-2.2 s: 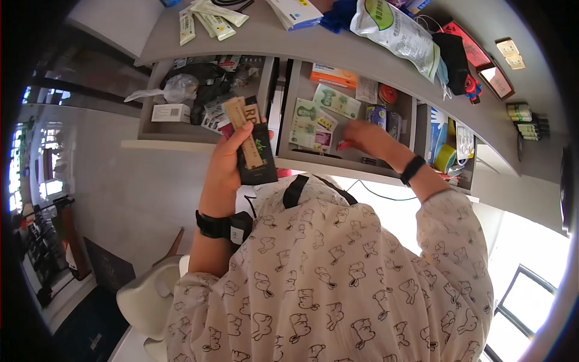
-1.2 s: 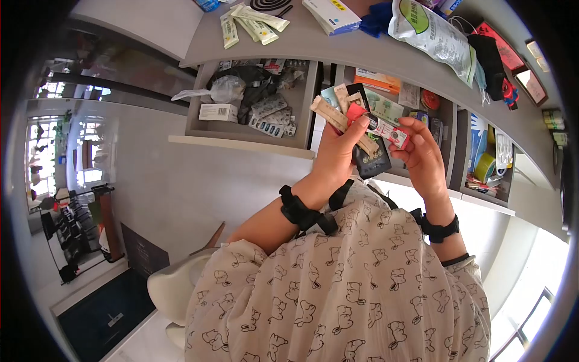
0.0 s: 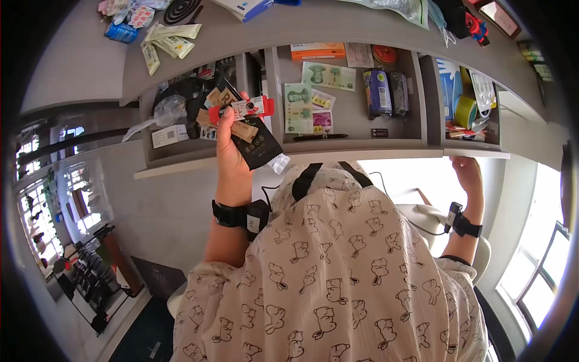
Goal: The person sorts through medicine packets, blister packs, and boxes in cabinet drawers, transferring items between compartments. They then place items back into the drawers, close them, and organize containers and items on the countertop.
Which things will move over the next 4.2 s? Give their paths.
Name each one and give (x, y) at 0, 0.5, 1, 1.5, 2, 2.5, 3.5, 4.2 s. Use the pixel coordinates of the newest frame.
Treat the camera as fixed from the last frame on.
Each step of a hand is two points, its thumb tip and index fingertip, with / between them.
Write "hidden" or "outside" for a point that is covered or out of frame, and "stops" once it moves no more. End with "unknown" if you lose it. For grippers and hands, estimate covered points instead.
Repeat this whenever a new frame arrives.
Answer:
bunch of black and tan sachets: (242, 132) (257, 124) (254, 131) (253, 140) (247, 141) (231, 150) (221, 145) (221, 148)
red and white stick packet: (242, 109) (258, 104) (253, 111) (252, 120) (246, 121) (227, 130) (216, 129) (218, 130)
gray drawer with stationery: (469, 109) (463, 88) stops
pair of purple and white sachets: (322, 112) (322, 112) (322, 112) (322, 112) (322, 112) (322, 112) (322, 112) (308, 117)
black bag roll with yellow label: (377, 92) (377, 92) (349, 78) (340, 71) stops
black bag roll in shiny wrap: (399, 94) (399, 94) (373, 74) (378, 75) stops
black pen: (320, 137) (320, 137) (320, 137) (320, 137) (320, 137) (320, 137) (316, 128) (353, 133)
small clear plastic packet: hidden hidden hidden (401, 94) (397, 108) (401, 108) (403, 80) (403, 80)
left hand: (227, 110)/(228, 94) (242, 102)/(246, 88) (237, 112)/(241, 94) (234, 121)/(238, 104) (231, 124)/(233, 106) (212, 135)/(212, 116) (204, 129)/(203, 114) (203, 130)/(207, 115)
right hand: (453, 160)/(453, 160) (436, 125)/(432, 110) (376, 83)/(362, 52) (401, 109)/(401, 109) (395, 108)/(389, 104) (396, 103)/(397, 102) (337, 129)/(329, 127) (320, 117)/(318, 101)

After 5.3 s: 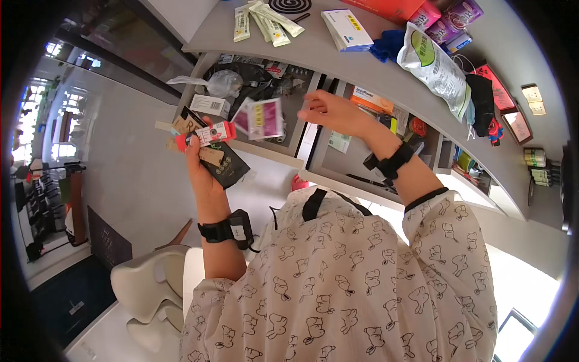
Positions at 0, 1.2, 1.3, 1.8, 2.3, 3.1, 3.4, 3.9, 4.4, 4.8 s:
bunch of black and tan sachets: (210, 154) (218, 169) (219, 168) (219, 169) (222, 166) (230, 165) (231, 162) (240, 157) (256, 162) (259, 162)
red and white stick packet: (207, 136) (217, 152) (218, 151) (217, 153) (221, 149) (230, 149) (231, 145) (241, 139) (258, 146) (261, 145)
pair of purple and white sachets: (261, 119) (246, 113) stops
purple and white sachet: (398, 119) (398, 119) (398, 119) (398, 119) (398, 119) (390, 118) (393, 116) (399, 135) (407, 149) (403, 154)
orange and white medicine box: (372, 100) (356, 125) (356, 129) (361, 115) stops
left hand: (193, 137)/(192, 119) (205, 153)/(206, 138) (206, 152)/(206, 138) (207, 155)/(207, 140) (209, 149)/(211, 135) (219, 148)/(217, 135) (219, 144)/(218, 129) (227, 137)/(228, 123) (247, 143)/(251, 130) (250, 141)/(255, 130)
right hand: (304, 118)/(310, 99) (369, 136)/(372, 113) (363, 143)/(367, 121) (406, 129)/(417, 117) (404, 144)/(414, 117) (397, 130)/(395, 116) (394, 125)/(394, 106) (410, 133)/(401, 119) (400, 140)/(398, 136) (393, 148)/(394, 143)

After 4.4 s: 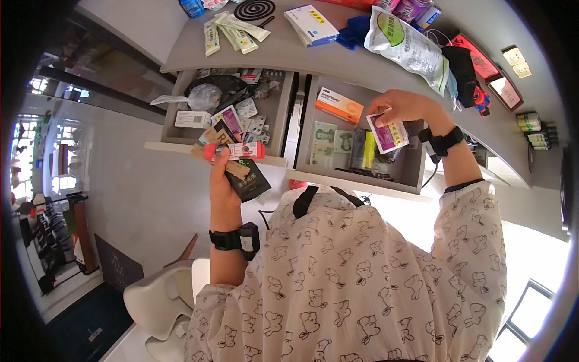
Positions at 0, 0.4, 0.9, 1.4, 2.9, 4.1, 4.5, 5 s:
bunch of black and tan sachets: (236, 167) (238, 167) (276, 160) (307, 146) (321, 140) (196, 172) (194, 180) (192, 191)
red and white stick packet: (236, 151) (238, 150) (282, 145) (294, 119) (328, 136) (192, 153) (190, 163) (187, 175)
purple and white sachet: (388, 132) (385, 137) (376, 134) (326, 121) hidden (334, 137) stops
orange and white medicine box: (339, 106) (339, 106) (339, 106) hidden hidden (334, 104) (298, 95) (248, 107)
bunch of cream stick sachets: (234, 33) (234, 33) (234, 33) (234, 33) (210, 27) (233, 130) stops
left hand: (225, 150)/(228, 137) (226, 148)/(232, 137) (275, 142)/(279, 129) (313, 125)/(310, 111) (329, 136)/(328, 123) (177, 156)/(180, 144) (176, 166)/(180, 155) (173, 179)/(175, 165)
right hand: (378, 123)/(376, 120) (371, 132)/(372, 127) (362, 128)/(367, 125) (312, 104)/(309, 96) (216, 42)/(217, 22) (345, 120)/(349, 102) (317, 114)/(315, 83) (336, 132)/(324, 117)

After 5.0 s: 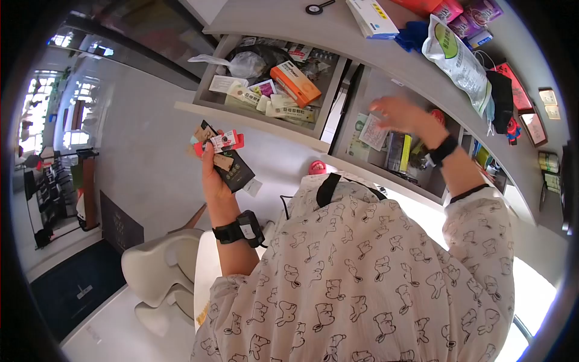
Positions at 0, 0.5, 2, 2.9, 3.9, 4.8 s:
bunch of black and tan sachets: (223, 161) (226, 152) (240, 150) (251, 151) (272, 141) (297, 126)
red and white stick packet: (221, 143) (224, 133) (240, 131) (251, 132) (277, 122) (302, 107)
purple and white sachet: (375, 132) (392, 120) (300, 69) stops
green banknote: hidden (386, 137) (387, 120) (425, 115) (422, 171) (426, 177)
green banknote: (359, 138) (359, 138) (359, 138) (420, 118) (421, 173) (422, 177)
left hand: (206, 145)/(209, 131) (209, 134)/(212, 121) (227, 130)/(229, 117) (238, 128)/(240, 116) (267, 115)/(267, 104) (294, 98)/(292, 89)
right hand: (380, 128)/(370, 111) (399, 126)/(394, 116) (385, 114)/(388, 110) (436, 115)/(436, 105) (429, 170)/(422, 161) (420, 174)/(416, 166)

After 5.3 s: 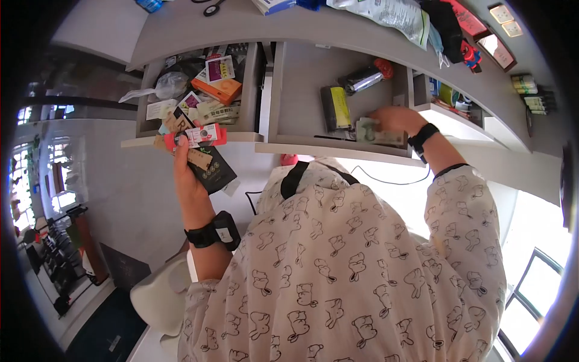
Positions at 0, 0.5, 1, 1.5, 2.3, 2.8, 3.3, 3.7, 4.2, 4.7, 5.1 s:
bunch of black and tan sachets: (199, 158) (192, 177) (190, 173) (189, 170) (189, 165) (195, 160) (224, 170) (349, 169) (366, 139) (469, 180) (466, 194)
red and white stick packet: (197, 137) (186, 159) (185, 156) (183, 152) (187, 151) (190, 146) (223, 154) (362, 160) (376, 140) (472, 185) (467, 195)
gray drawer with medicines: (194, 95) (194, 95) (194, 95) (194, 95) (194, 95) (192, 110) (171, 108) (171, 108) (171, 108) hidden hidden
gray drawer with stationery: (455, 107) (455, 107) (455, 107) (455, 107) (455, 107) (455, 107) (455, 107) (458, 120) (452, 113) hidden hidden
black bag roll in shiny wrap: (362, 80) (355, 86) (316, 60) (316, 57) (316, 57) hidden hidden hidden hidden hidden hidden
left hand: (181, 135)/(185, 122) (169, 163)/(172, 146) (170, 160)/(174, 144) (170, 156)/(174, 141) (175, 154)/(178, 146) (180, 149)/(177, 141) (212, 154)/(215, 139) (365, 158)/(364, 136) (378, 135)/(384, 119) (478, 184)/(473, 180) (475, 192)/(471, 188)
right hand: (377, 125)/(373, 118) (369, 93)/(363, 76) (337, 69)/(337, 53) (341, 84)/(352, 75) (371, 185)/(367, 170) (350, 166)/(352, 150) (420, 147)/(425, 139) (436, 127)/(439, 118) (444, 160)/(438, 151) (476, 199)/(466, 182) (474, 199)/(466, 191)

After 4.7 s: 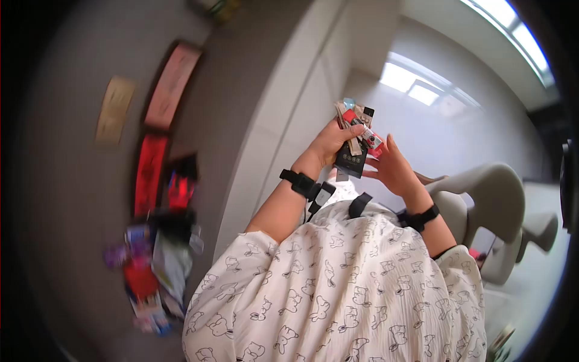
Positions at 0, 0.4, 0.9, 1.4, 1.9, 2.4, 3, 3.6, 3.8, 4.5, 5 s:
bunch of black and tan sachets: (353, 143) (381, 143) (418, 142) (518, 146) (542, 221) (528, 239) (524, 226) hidden hidden hidden hidden
red and white stick packet: (365, 134) (385, 141) (419, 129) (522, 148) (544, 225) (530, 242) (524, 226) hidden hidden hidden hidden
left hand: (365, 126)/(367, 121) (386, 125)/(385, 120) (419, 125)/(418, 134) (524, 129)/(518, 130) unknown
right hand: (388, 136)/(363, 137) (391, 135)/(386, 130) (419, 141)/(415, 132) (521, 146)/(515, 137) (544, 217)/(541, 217) (530, 239)/(527, 242) (522, 235)/(524, 242) (537, 233)/(533, 234) (558, 220)/(556, 221) (457, 291)/(454, 292) outside

